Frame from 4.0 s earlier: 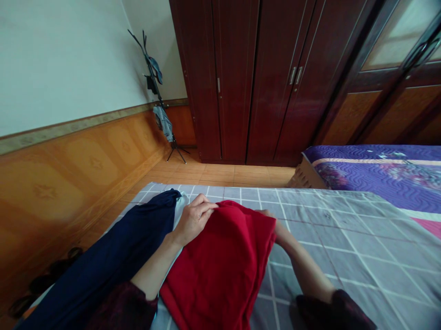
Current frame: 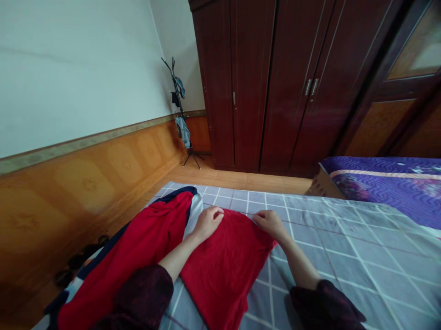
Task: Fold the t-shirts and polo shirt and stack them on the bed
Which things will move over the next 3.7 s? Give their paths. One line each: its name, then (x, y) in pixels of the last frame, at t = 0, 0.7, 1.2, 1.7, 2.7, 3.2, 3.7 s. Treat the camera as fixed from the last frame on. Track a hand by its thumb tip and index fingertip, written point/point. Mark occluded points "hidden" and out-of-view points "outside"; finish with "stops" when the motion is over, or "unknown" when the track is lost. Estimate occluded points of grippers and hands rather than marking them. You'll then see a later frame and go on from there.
red t-shirt: (227, 261) (229, 262) (227, 260) (226, 252) (220, 248) (220, 259) (220, 257)
left hand: (221, 216)/(225, 214) (233, 223)/(235, 226) (229, 217)/(225, 225) (213, 203)/(215, 203) (195, 198)/(199, 197) (216, 208)/(211, 211) (215, 213)/(210, 219)
right hand: (255, 215)/(254, 220) (243, 215)/(244, 220) (233, 218)/(236, 223) (250, 210)/(252, 216) (247, 220)/(244, 220) (246, 228)/(240, 227) (245, 222)/(242, 228)

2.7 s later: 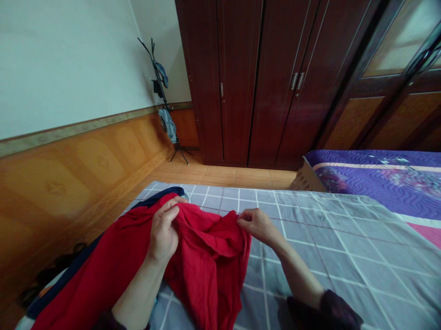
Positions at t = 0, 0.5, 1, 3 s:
red t-shirt: (210, 261) (211, 268) (210, 268) (254, 239)
left hand: (178, 207)/(184, 204) (205, 215)/(200, 218) (204, 217)/(198, 225) (221, 242)/(225, 218)
right hand: (240, 223)/(237, 223) (238, 231)/(232, 230) (237, 227)/(234, 233) unknown

